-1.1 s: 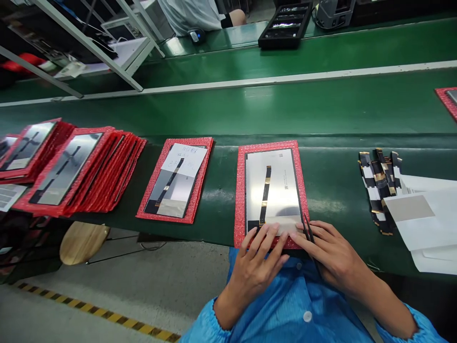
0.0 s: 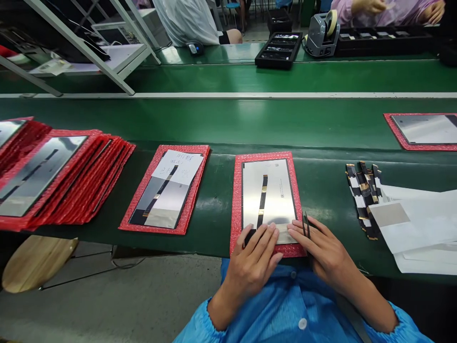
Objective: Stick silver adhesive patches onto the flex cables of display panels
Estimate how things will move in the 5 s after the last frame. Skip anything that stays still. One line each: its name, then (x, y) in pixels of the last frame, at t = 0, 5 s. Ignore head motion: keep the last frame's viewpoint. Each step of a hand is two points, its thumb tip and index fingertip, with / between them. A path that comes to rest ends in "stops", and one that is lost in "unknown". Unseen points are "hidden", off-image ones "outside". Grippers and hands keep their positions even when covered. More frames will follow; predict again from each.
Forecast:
black tweezers: (306, 226) (363, 166)
display panel on red bubble wrap: (426, 131) (316, 147)
left hand: (278, 257)/(282, 232) (294, 121)/(292, 124)
right hand: (309, 246)/(289, 231) (343, 162)/(331, 161)

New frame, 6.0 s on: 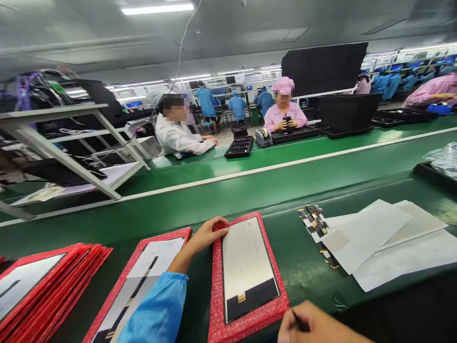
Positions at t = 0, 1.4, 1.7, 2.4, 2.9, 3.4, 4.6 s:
black tweezers: (298, 320) hidden (314, 216) (266, 250) (252, 255) (250, 257) (248, 259)
black flex cable: hidden (311, 221) (300, 220) (259, 250) (242, 257) (239, 258) (237, 258)
right hand: (292, 314)/(276, 319) (318, 238)/(319, 235) (301, 227)/(307, 232) (257, 262)/(265, 267) (240, 269)/(252, 271) (240, 273)/(252, 275) (241, 278)/(249, 276)

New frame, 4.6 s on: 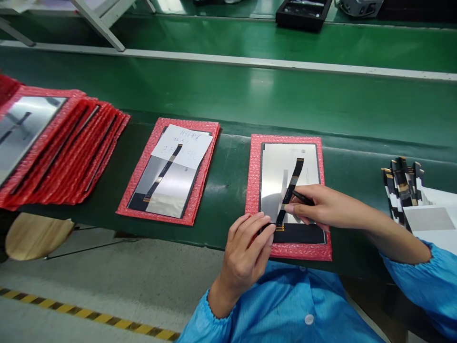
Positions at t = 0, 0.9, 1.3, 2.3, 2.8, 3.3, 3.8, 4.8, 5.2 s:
black tweezers: (302, 198) (302, 197) (301, 198) (349, 256) outside outside outside outside outside
black flex cable: (289, 192) (289, 192) (289, 192) (297, 185) stops
silver adhesive patch: (430, 218) (430, 218) (430, 218) (430, 218) (430, 218) (430, 218) (430, 218) (432, 226) (436, 226)
white backing sheet: (434, 229) (434, 229) (434, 229) (434, 229) (434, 229) (432, 222) (418, 222) (424, 225) (430, 226)
left hand: (270, 239)/(279, 226) (275, 242)/(284, 226) (279, 248)/(282, 234) (276, 249)/(288, 236) (288, 240)/(312, 235) (443, 209)/(446, 208) (440, 209)/(446, 206) (414, 200)/(446, 215) (418, 202)/(428, 211)
right hand: (288, 215)/(299, 217) (288, 212)/(295, 218) (288, 210)/(299, 218) (332, 258)/(318, 265) outside outside outside outside outside

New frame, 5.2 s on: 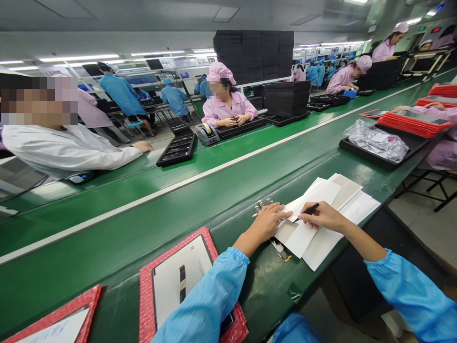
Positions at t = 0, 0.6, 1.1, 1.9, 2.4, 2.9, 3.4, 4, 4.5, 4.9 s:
black tweezers: (308, 212) (340, 253) (285, 271) (253, 281) (251, 291) (249, 293) stops
silver adhesive patch: (286, 231) (287, 276) (240, 293) (213, 324) (215, 328) (214, 332) (213, 332) (213, 331) stops
left hand: (279, 219)/(289, 219) (278, 218)/(289, 209) (219, 291)/(221, 298) outside outside outside outside outside stops
right hand: (300, 217)/(302, 220) (318, 258)/(319, 256) (269, 277)/(269, 281) (239, 294)/(245, 299) (238, 300)/(242, 305) (235, 301)/(239, 306) stops

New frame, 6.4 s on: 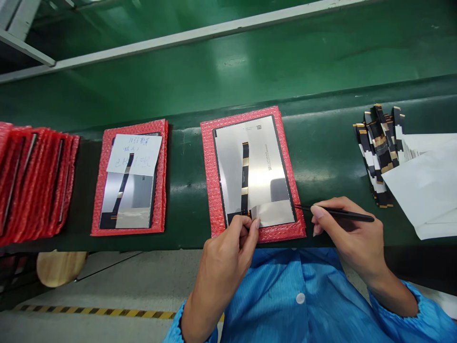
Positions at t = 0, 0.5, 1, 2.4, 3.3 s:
black tweezers: (336, 212) (324, 226) (322, 222) (313, 213) (305, 219)
left hand: (260, 228)/(253, 231) (260, 226)/(257, 231) (260, 227)/(257, 229) (283, 239)/(292, 216) (265, 240)/(272, 221)
right hand: (317, 209)/(313, 210) (311, 231)/(295, 217) (310, 227)/(295, 212) (304, 220)/(285, 204) (306, 226)/(278, 219)

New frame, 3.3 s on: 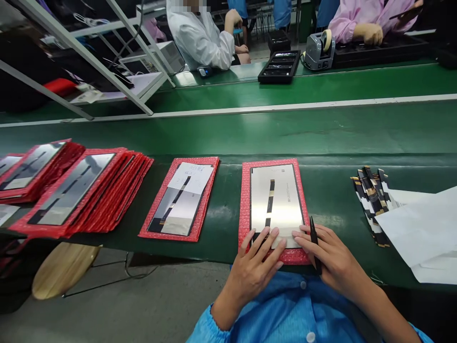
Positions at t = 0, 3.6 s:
black tweezers: (315, 244) (209, 206)
red-wrapped panels with handwritten note: (181, 198) (182, 233)
left hand: (279, 263)/(287, 245) (158, 258)/(171, 241)
right hand: (316, 253)/(295, 240) (202, 214)/(204, 214)

